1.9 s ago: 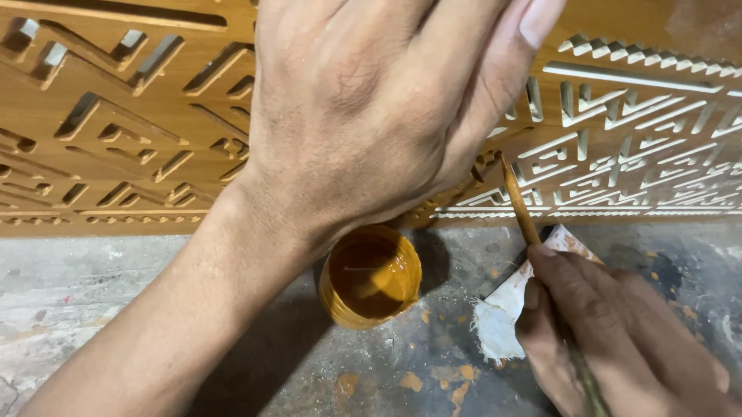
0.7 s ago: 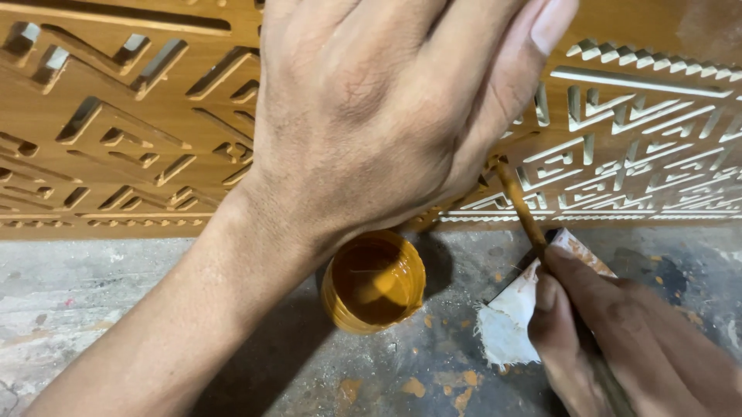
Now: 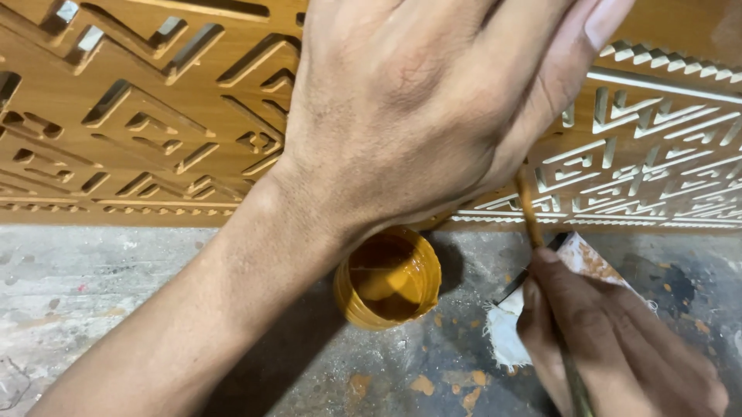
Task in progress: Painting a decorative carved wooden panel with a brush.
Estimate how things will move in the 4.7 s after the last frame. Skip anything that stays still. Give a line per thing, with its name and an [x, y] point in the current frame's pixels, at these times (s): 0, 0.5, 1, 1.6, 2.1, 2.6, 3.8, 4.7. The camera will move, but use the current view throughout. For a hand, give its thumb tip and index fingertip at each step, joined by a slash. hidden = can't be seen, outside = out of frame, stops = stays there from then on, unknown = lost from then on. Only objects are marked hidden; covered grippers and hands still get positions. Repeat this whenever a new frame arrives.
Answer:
thin paintbrush with ochre-stained handle: [547, 284] [552, 279] [589, 274] [654, 285] [684, 330] outside [513, 293] [622, 292]
left hand: [543, 39]/outside [543, 44]/outside [535, 54]/outside [537, 53]/outside [573, 41]/outside outside [741, 7]/outside outside
right hand: [531, 276]/[547, 253] [543, 275]/[558, 247] [585, 294]/[601, 268] [688, 287]/[661, 270] [709, 325]/[678, 308] [721, 227]/[685, 210] [462, 299]/[454, 265] [674, 265]/[634, 282]

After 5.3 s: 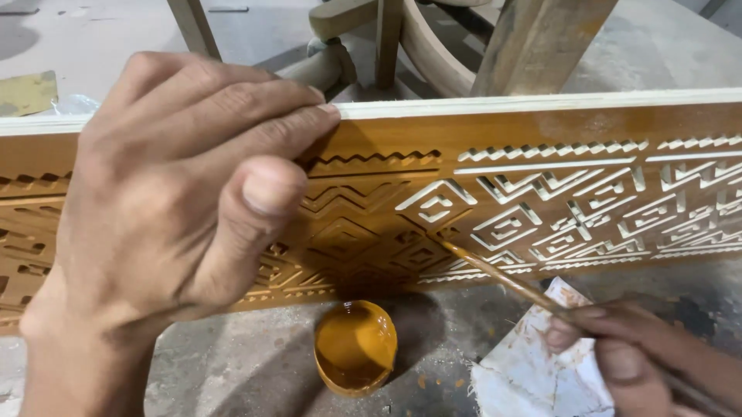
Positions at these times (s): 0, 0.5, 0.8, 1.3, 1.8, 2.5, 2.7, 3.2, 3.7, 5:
thin paintbrush with ochre-stained handle: [568, 316] [530, 315] [507, 318] [501, 326] [508, 324] [501, 320] [500, 318] [523, 306] [532, 339] [561, 385]
left hand: [282, 172]/[317, 121] [239, 145]/[306, 128] [240, 153]/[304, 131] [260, 148]/[309, 133] [266, 150]/[310, 133] [280, 147]/[305, 147] [285, 143]/[302, 154] [302, 147]/[294, 173] [259, 156]/[294, 165] [275, 140]/[276, 179]
right hand: [605, 340]/[583, 323] [549, 332]/[544, 308] [517, 330]/[513, 305] [502, 343]/[502, 317] [521, 341]/[510, 313] [508, 343]/[503, 308] [502, 343]/[507, 305] [533, 336]/[537, 300] [555, 333]/[541, 345] [597, 404]/[567, 379]

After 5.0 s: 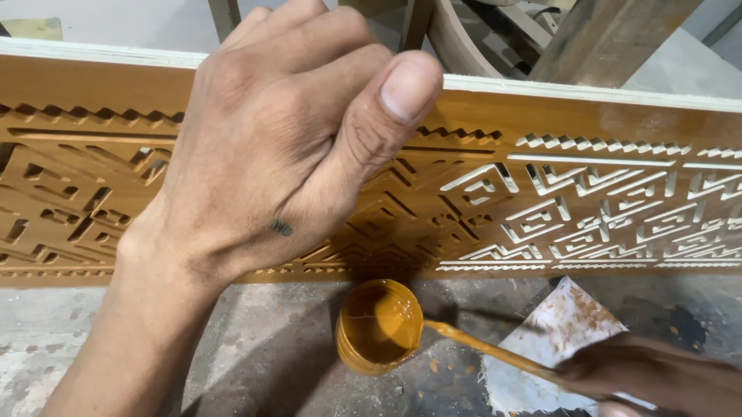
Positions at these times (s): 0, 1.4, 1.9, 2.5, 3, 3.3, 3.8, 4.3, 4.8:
thin paintbrush with ochre-stained handle: [562, 379] [493, 297] [485, 297] [491, 298] [545, 279] [556, 280] [573, 285] [539, 280] [560, 276]
left hand: [401, 86]/[356, 138] [378, 94]/[348, 136] [380, 98]/[342, 139] [410, 82]/[345, 144] [375, 101]/[352, 137] [368, 115]/[361, 137] [344, 114]/[355, 126] [308, 61]/[304, 101] [331, 51]/[289, 117]
right hand: [596, 398]/[568, 374] [492, 346]/[489, 292] [473, 329]/[484, 286] [480, 334]/[486, 291] [555, 306]/[537, 274] [562, 289]/[550, 257] [592, 327]/[565, 285] [541, 279]/[535, 252] [564, 292]/[548, 257]

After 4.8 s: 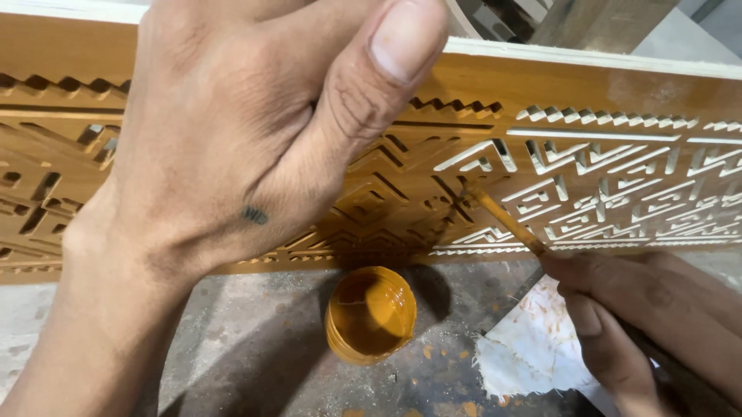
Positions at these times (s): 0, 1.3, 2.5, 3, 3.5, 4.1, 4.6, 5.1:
thin paintbrush with ochre-stained handle: [566, 272] [554, 296] hidden hidden [494, 350] [638, 291] [585, 268] [573, 286]
left hand: [303, 7]/[259, 98] [369, 81]/[320, 126] [393, 242]/[379, 202] unknown
right hand: [569, 289]/[553, 252] [559, 275]/[538, 282] unknown

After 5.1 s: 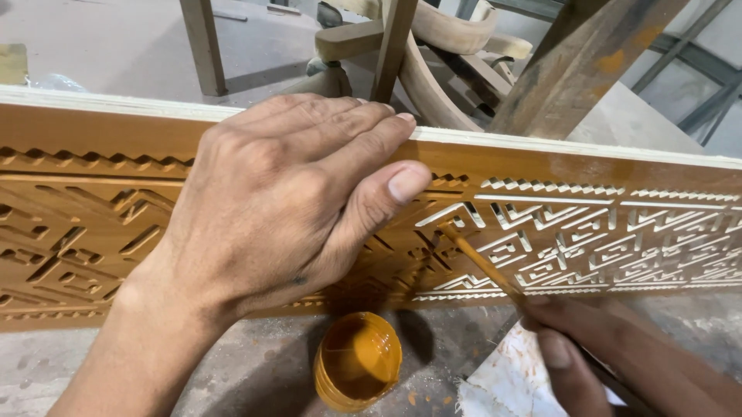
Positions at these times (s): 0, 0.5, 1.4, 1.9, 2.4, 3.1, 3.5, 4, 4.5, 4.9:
thin paintbrush with ochre-stained handle: [538, 323] [554, 313] [522, 319] [517, 322] [548, 319] [537, 312] [510, 383] [457, 396] [486, 385] [473, 385]
left hand: [420, 177]/[397, 129] [419, 179]/[401, 136] [420, 182]/[406, 136] [422, 183]/[409, 136] [423, 188]/[412, 135] [426, 194]/[409, 132] [423, 191]/[407, 136] [413, 201]/[395, 130] [422, 199]/[398, 128] [415, 208]/[393, 128]
right hand: [557, 320]/[545, 293] [567, 323]/[555, 296] [516, 309]/[519, 284] [511, 325]/[517, 300] [570, 338]/[562, 314] [553, 318]/[542, 298] [527, 385]/[507, 368] [572, 305]/[560, 294] [575, 281]/[568, 271] [562, 278]/[556, 262]

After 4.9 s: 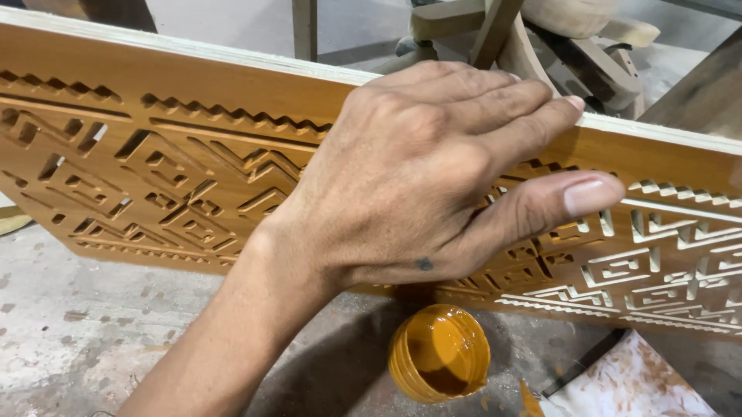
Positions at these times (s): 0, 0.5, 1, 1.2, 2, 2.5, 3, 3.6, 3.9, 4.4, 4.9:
thin paintbrush with ochre-stained handle: [532, 405] [568, 387] [640, 382] [634, 398] [634, 378] [625, 349] [612, 337] [652, 356] [614, 358] [629, 364] [633, 347]
left hand: [573, 213]/[539, 119] [591, 217]/[545, 129] [587, 204]/[554, 123] [590, 200]/[567, 121] [593, 197]/[571, 115] [589, 203]/[562, 122] [589, 203]/[565, 121] [590, 204]/[561, 122] [587, 198]/[558, 122] [592, 203]/[560, 123] [586, 207]/[552, 129]
right hand: [662, 311]/[656, 292] [548, 355]/[546, 357] [687, 363]/[665, 366] [693, 388]/[665, 389] [686, 390]/[659, 407] [630, 377]/[638, 347] [618, 366]/[624, 333] [674, 381]/[678, 360] [642, 407]/[648, 368] [646, 403]/[641, 374] [645, 380]/[651, 345]

